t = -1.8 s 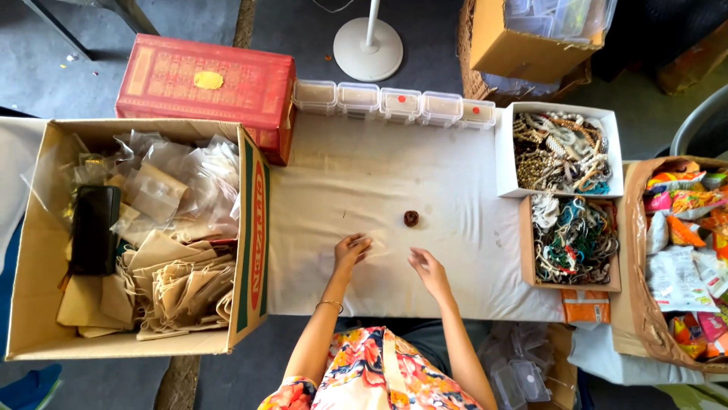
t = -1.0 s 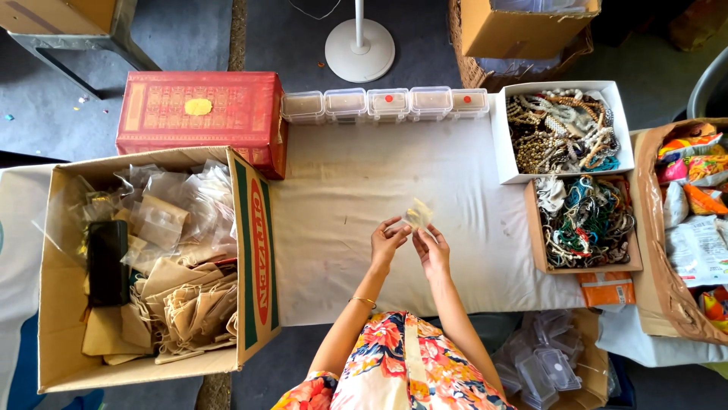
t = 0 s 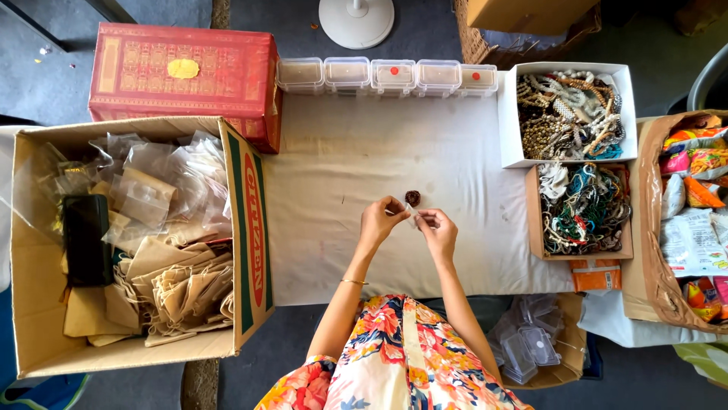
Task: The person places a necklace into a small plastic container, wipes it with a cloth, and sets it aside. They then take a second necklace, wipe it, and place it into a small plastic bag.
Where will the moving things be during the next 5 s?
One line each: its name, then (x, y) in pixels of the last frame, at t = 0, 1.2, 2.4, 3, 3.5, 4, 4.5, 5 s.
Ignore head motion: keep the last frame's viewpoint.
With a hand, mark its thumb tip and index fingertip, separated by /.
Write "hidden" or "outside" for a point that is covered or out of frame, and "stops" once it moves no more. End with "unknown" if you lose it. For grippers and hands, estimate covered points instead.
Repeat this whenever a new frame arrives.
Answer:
small clear plastic bag: (413, 216) (413, 217) (389, 206) (392, 207) (398, 204) (407, 205) (407, 204) (401, 205)
left hand: (408, 213)/(399, 210) (418, 233)/(415, 195) (399, 225)/(389, 193) (401, 224)/(392, 192) (410, 222)/(398, 189) (413, 222)/(405, 188) (416, 220)/(406, 188) (419, 215)/(406, 185)
right hand: (418, 215)/(420, 212) (423, 216)/(420, 208) (411, 202)/(415, 192) (416, 205)/(421, 201) (422, 195)/(422, 191) (417, 203)/(423, 196) (415, 201)/(416, 195) (409, 201)/(418, 195)

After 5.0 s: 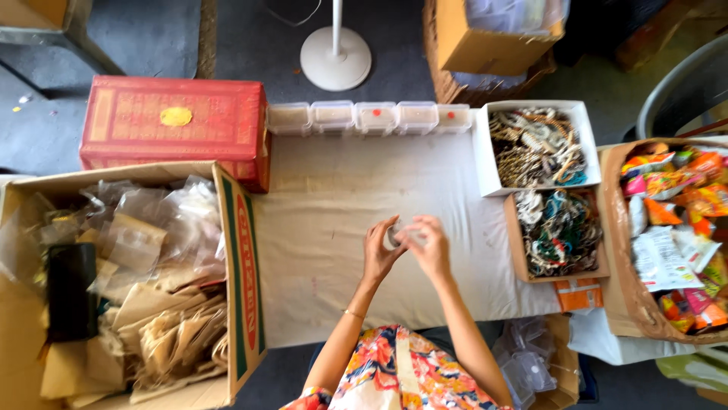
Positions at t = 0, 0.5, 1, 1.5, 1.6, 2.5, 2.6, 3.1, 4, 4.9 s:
dark brown coiled bead necklace: (394, 237) (401, 232) (384, 229) (387, 230) (389, 231) (411, 230) (411, 231) (413, 232) (398, 237) (403, 241)
small clear plastic bag: (394, 237) (401, 228) (388, 226) (390, 228) (390, 227) (409, 226) (410, 227) (411, 231) (396, 234) (402, 238)
left hand: (411, 245)/(397, 217) (380, 225)/(375, 215) (390, 230)/(388, 221) (391, 230)/(387, 221) (392, 229)/(386, 221) (374, 223)/(371, 213) (373, 222)/(372, 211) (395, 232)/(384, 213) (390, 229)/(393, 226) (395, 233)/(394, 225)
right hand: (401, 232)/(409, 226) (411, 229)/(411, 225) (404, 229)/(404, 226) (400, 229)/(401, 227) (403, 226)/(402, 223) (421, 220)/(424, 220) (422, 224)/(425, 224) (413, 231)/(414, 228) (407, 229)/(404, 226) (411, 232)/(408, 231)

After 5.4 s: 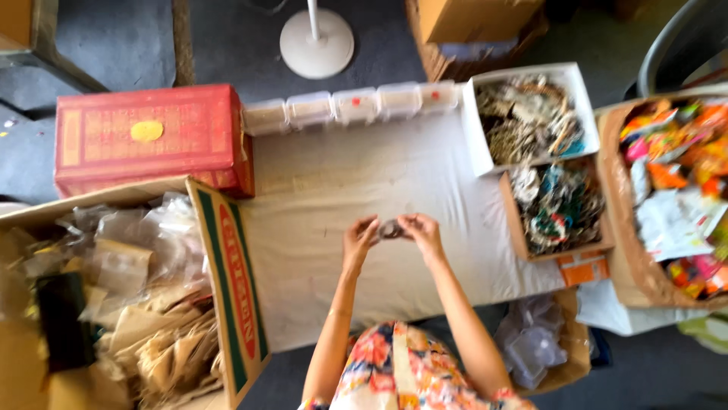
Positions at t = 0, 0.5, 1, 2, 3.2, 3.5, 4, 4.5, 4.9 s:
dark brown coiled bead necklace: (390, 230) (389, 229) (392, 229) (384, 238) (385, 245) (392, 233) (391, 227) stops
small clear plastic bag: (390, 229) (389, 229) (391, 228) (382, 237) (384, 244) (392, 233) (392, 227) (385, 228) (385, 228)
left hand: (377, 224)/(375, 217) (376, 221)/(375, 222) (376, 231)/(369, 226) (376, 234)/(374, 236) (385, 240)/(374, 231) (370, 233)/(367, 227) (359, 233)/(361, 228) (365, 227)/(368, 223) (363, 226)/(362, 217)
right hand: (402, 219)/(398, 219) (403, 218)/(399, 218) (407, 218)/(403, 217) (391, 244)/(389, 227) (395, 235)/(395, 227) (401, 225)/(402, 221) (397, 218)/(402, 214) (378, 251)/(390, 219) (378, 254)/(385, 221)

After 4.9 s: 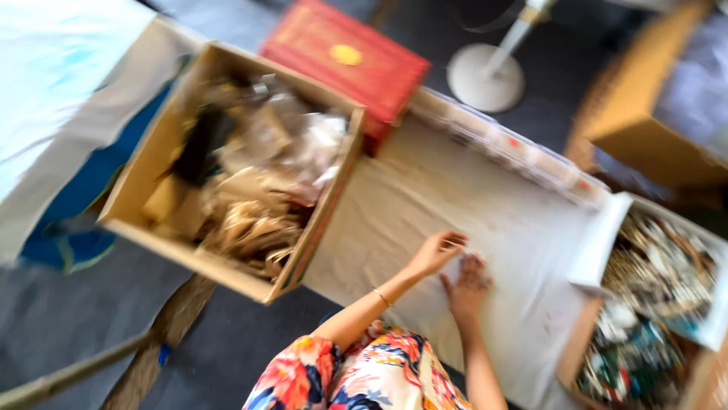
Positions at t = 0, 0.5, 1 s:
left hand: (461, 244)/(464, 236) (277, 179)/(272, 170) (274, 223)/(266, 220)
right hand: (444, 275)/(472, 254) (451, 273)/(484, 251) (452, 269)/(485, 247)

